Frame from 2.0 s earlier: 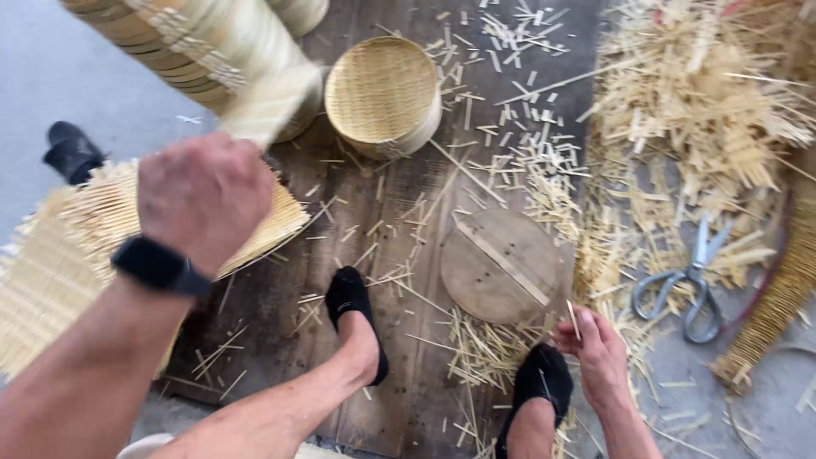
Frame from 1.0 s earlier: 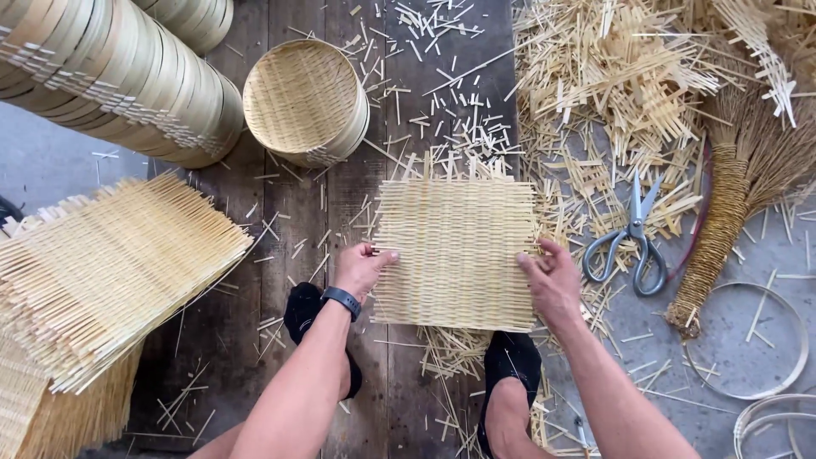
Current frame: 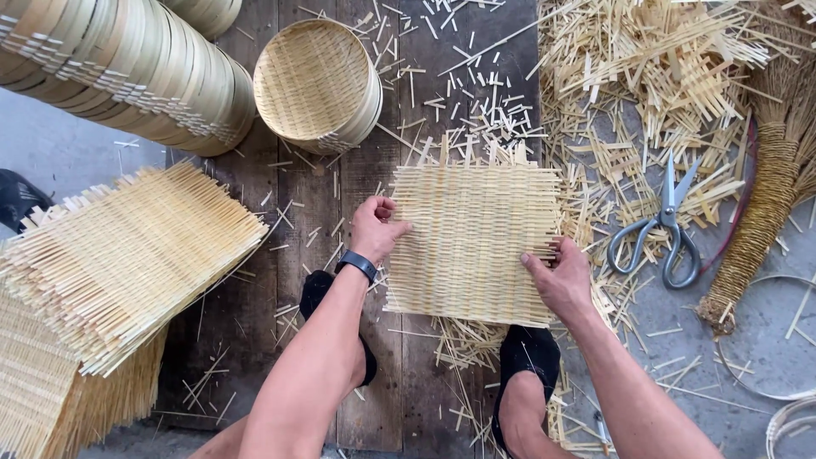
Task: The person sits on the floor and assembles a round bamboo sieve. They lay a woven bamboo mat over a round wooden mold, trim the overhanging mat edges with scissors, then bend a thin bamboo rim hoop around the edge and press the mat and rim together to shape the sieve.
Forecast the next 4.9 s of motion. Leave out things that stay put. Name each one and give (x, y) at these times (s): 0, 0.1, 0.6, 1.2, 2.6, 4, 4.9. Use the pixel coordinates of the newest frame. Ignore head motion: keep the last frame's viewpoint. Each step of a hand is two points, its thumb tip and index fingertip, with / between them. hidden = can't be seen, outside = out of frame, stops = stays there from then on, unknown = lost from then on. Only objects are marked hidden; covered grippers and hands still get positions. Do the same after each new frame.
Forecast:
woven bamboo mat: (473, 245) (475, 246) (475, 243) (475, 242) (493, 254) stops
left hand: (410, 227)/(396, 209) (411, 228)/(398, 215) (410, 225)/(401, 211) (416, 217)/(392, 195) (454, 235)/(445, 176) (455, 231)/(444, 194) (454, 231)/(444, 187)
right hand: (524, 258)/(538, 248) (524, 259)/(541, 250) (524, 257)/(544, 248) (525, 256)/(548, 247) (499, 254)/(521, 194) (475, 236)/(478, 180) (475, 235)/(474, 177)

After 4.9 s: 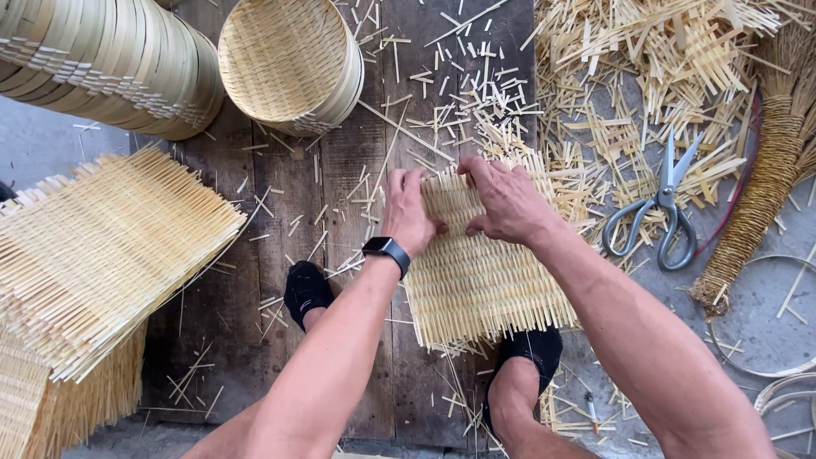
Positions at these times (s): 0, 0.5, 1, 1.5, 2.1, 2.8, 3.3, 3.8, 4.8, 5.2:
woven bamboo mat: (486, 255) (488, 255) (490, 255) (491, 255) (476, 259) (469, 246) (491, 250) stops
thin bamboo rim hoop: (766, 316) (766, 316) (766, 316) (766, 316) (766, 316) (766, 316) (801, 364) outside (522, 289) (500, 282)
left hand: (444, 228)/(433, 181) (445, 227)/(434, 182) (442, 227)/(435, 183) (440, 218)/(441, 179) (408, 253)/(372, 229) (395, 244)/(390, 234) (383, 241)/(365, 223) (415, 240)/(393, 213) (423, 193)/(443, 211) (427, 187)/(427, 211)
right hand: (466, 235)/(465, 172) (465, 236)/(464, 173) (466, 235)/(466, 173) (466, 234)/(467, 165) (518, 264)/(537, 242) (512, 249)/(552, 222) (720, 395)/(730, 394) outside/(806, 421) (648, 175)/(604, 207) (600, 171)/(617, 211)

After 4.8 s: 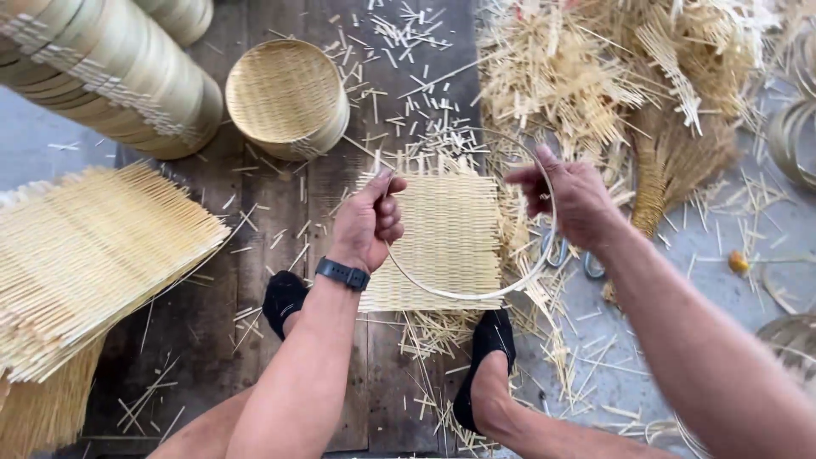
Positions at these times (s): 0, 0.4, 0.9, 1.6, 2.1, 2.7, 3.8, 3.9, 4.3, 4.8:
thin bamboo rim hoop: (467, 213) (443, 212) (422, 184) (456, 215) (628, 213) outside hidden hidden hidden hidden
thin bamboo rim hoop: hidden hidden hidden hidden hidden hidden outside (700, 265) (578, 245) (545, 262)
left hand: (380, 171)/(397, 187) (381, 172)/(382, 194) (354, 157)/(368, 170) (443, 250)/(454, 240) (484, 257)/(487, 254) (577, 314)/(588, 279) (586, 275)/(591, 245) (556, 217)/(583, 212) (526, 270)/(536, 245) (516, 263)/(523, 246)
right hand: (544, 146)/(519, 177) (513, 153)/(528, 183) (470, 190)/(483, 154) (498, 257)/(481, 237) (535, 261)/(527, 250) outside outside outside/(781, 351) (628, 249)/(621, 190) (584, 254)/(564, 246)

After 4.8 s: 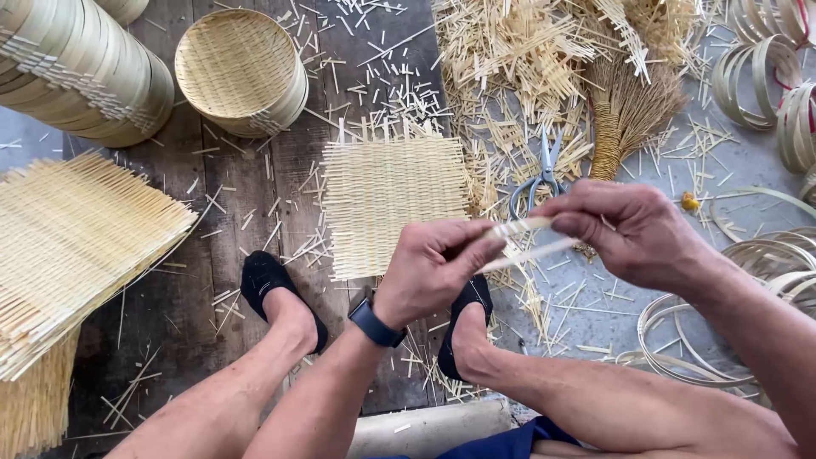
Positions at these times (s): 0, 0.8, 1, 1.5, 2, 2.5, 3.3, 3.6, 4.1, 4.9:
woven bamboo mat: (393, 204) (393, 204) (393, 204) (393, 204) (393, 204) (393, 204) (414, 183) (404, 184) (399, 215) (396, 222)
thin bamboo rim hoop: (525, 240) (436, 198) (425, 196) (387, 206) (388, 209) (392, 212) (402, 199) (396, 199) (399, 220) (396, 224)
left hand: (497, 243)/(503, 226) (348, 152)/(353, 175) (335, 150)/(344, 170) (329, 205)/(324, 196) (330, 209)/(322, 205) (335, 212)/(327, 208) (389, 145)/(383, 146) (380, 148)/(382, 140) (388, 154)/(381, 172) (356, 154)/(354, 198)
right hand: (563, 229)/(542, 222) (523, 156)/(515, 198) (505, 152)/(487, 185) (441, 193)/(442, 180) (443, 196)/(448, 191) (446, 200)/(452, 192) (373, 261)/(366, 213) (365, 255)/(357, 214) (407, 161)/(410, 166) (427, 158)/(431, 188)

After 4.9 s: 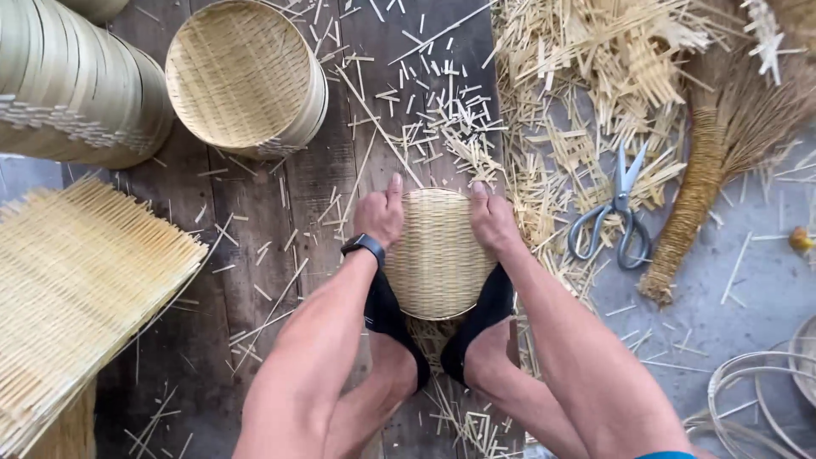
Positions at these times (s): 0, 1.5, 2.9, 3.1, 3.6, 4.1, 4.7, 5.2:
woven bamboo mat: (437, 255) (441, 257) (460, 266) (459, 265) (453, 258) stops
round wooden mold: hidden (428, 263) (455, 261) (454, 260) (449, 253) (449, 263) stops
thin bamboo rim hoop: (437, 255) (426, 263) (455, 261) (454, 260) (449, 253) (449, 263) stops
large metal scissors: (620, 204) (570, 273) (531, 234) (541, 239) (538, 235) (541, 241) (518, 241) (522, 234)
left hand: (397, 181)/(394, 224) (435, 290)/(443, 221) (467, 283)/(466, 229) (448, 276)/(470, 231) (479, 295)/(473, 237) (466, 297)/(472, 252) (463, 301)/(469, 248) (459, 286)/(435, 224)
right hand: (477, 184)/(480, 213) (554, 295)/(581, 301) (535, 245)/(564, 232) (559, 244)/(571, 237) (556, 247)/(567, 243) (547, 253)/(575, 236) (531, 257)/(555, 247) (547, 247)/(556, 244)

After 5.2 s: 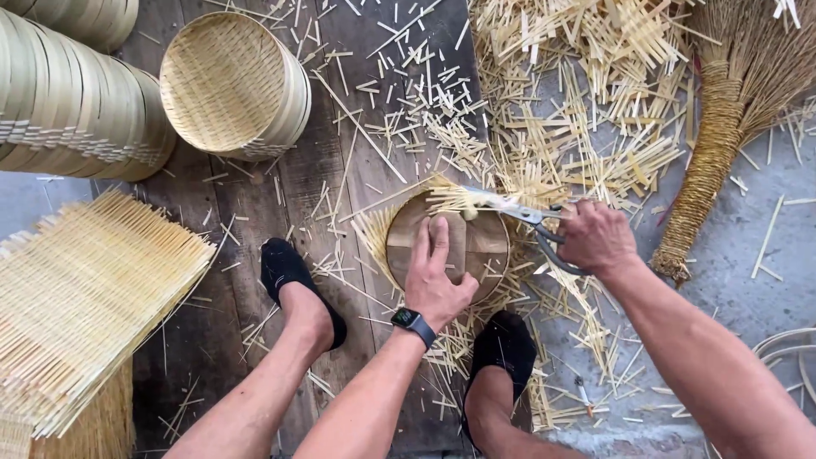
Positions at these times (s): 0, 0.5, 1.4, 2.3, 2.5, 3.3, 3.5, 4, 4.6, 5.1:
woven bamboo mat: (444, 249) (445, 247) (454, 244) (449, 256) (445, 259) (431, 261) (426, 254) (442, 259) (460, 272) (458, 264)
round wooden mold: (447, 249) (447, 249) (454, 249) (449, 256) (445, 259) (431, 261) (426, 254) (441, 261) (459, 275) (458, 265)
thin bamboo rim hoop: (447, 249) (447, 249) (454, 249) (449, 256) (445, 259) (431, 261) (426, 254) (442, 259) (460, 272) (458, 264)
large metal scissors: (533, 217) (540, 220) (515, 208) (520, 215) (520, 214) (629, 285) (601, 308) (588, 174) (582, 179) (582, 179)
left hand: (465, 272)/(435, 213) (459, 273)/(441, 210) (489, 270)/(471, 234) (472, 299)/(476, 271) (457, 306)/(466, 279) (455, 291)/(455, 264) (460, 254)/(437, 230) (433, 193)/(426, 190) (468, 201)/(468, 203) (413, 236)/(404, 235)
right hand: (564, 228)/(574, 224) (560, 231)/(566, 220) (529, 231)/(563, 209) (531, 239)/(562, 200) (557, 224)/(570, 217) (607, 299)/(623, 302) (625, 332)/(636, 321) (579, 230)/(612, 206) (509, 260)/(512, 261) (510, 268)/(513, 258)

